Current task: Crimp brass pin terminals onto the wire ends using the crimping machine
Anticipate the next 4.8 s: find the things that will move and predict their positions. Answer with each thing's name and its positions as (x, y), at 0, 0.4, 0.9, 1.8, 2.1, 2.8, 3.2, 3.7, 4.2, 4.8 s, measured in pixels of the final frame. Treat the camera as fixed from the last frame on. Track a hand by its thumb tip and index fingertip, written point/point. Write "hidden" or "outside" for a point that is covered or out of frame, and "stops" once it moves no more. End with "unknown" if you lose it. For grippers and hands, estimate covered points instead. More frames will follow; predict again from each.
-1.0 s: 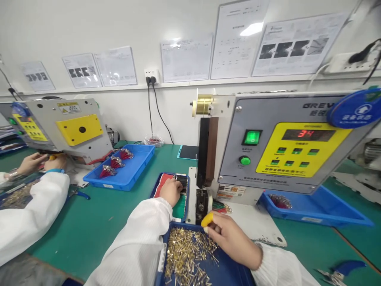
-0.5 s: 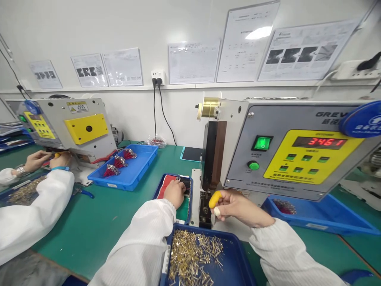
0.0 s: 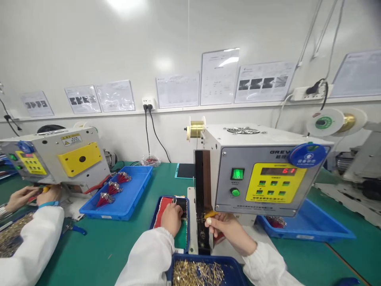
bunch of short colored wires: hidden hidden hidden (187, 207) (194, 210) (197, 213) stops
left hand: (179, 211)/(182, 215) (178, 209)/(182, 213) (178, 207)/(181, 212) (183, 205)/(186, 210) (188, 209)/(192, 211) (191, 213)/(195, 213) (192, 214)/(196, 214) stops
right hand: (206, 217)/(207, 226) (204, 213)/(208, 222) (207, 212)/(208, 220) stops

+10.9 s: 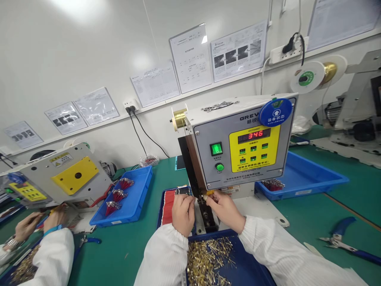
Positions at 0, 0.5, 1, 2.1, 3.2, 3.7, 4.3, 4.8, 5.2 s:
bunch of short colored wires: (196, 198) (196, 197) (219, 211) (224, 209) hidden hidden hidden hidden hidden
brass pin terminal: hidden hidden hidden (215, 256) (218, 245) stops
left hand: (192, 201)/(195, 200) (192, 201)/(195, 200) (190, 201)/(194, 201) (193, 201)/(196, 201) (169, 202)/(171, 202) (166, 202)/(169, 203) (180, 202)/(183, 204) (183, 208)/(186, 209) (183, 207)/(185, 208)
right hand: (207, 195)/(211, 202) (206, 195)/(209, 201) (211, 193)/(214, 200) (222, 262)/(223, 255) (224, 243)/(223, 245) (222, 244)/(223, 246) (223, 245)/(223, 247) (226, 241)/(220, 245) (223, 241)/(221, 245)

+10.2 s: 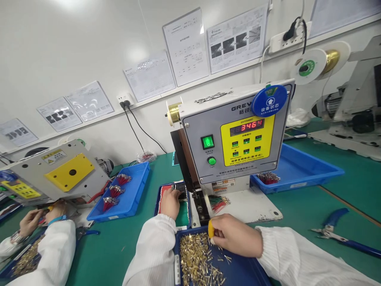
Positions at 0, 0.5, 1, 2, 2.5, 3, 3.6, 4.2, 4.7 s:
brass pin terminal: (211, 239) (195, 218) hidden hidden hidden hidden hidden hidden hidden
bunch of short colored wires: (180, 192) (177, 191) (185, 191) (188, 193) stops
left hand: (177, 193)/(180, 195) (176, 194)/(179, 196) (182, 193)/(186, 193) (184, 195)/(188, 194) (185, 195)/(190, 194) stops
right hand: (216, 238)/(215, 240) (199, 222)/(195, 221) (197, 194)/(200, 200) (198, 191)/(202, 196) stops

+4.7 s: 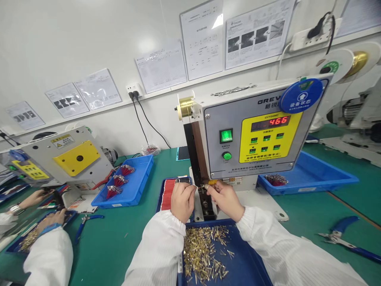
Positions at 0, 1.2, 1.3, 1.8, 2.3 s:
brass pin terminal: (202, 186) (215, 186) (230, 189) (227, 196) hidden
bunch of short colored wires: (196, 187) (210, 188) (222, 194) (221, 198) (222, 199)
right hand: (206, 184)/(211, 191) (219, 186)/(222, 192) (232, 188)/(233, 191) (232, 192)/(233, 195) (221, 241)/(222, 239)

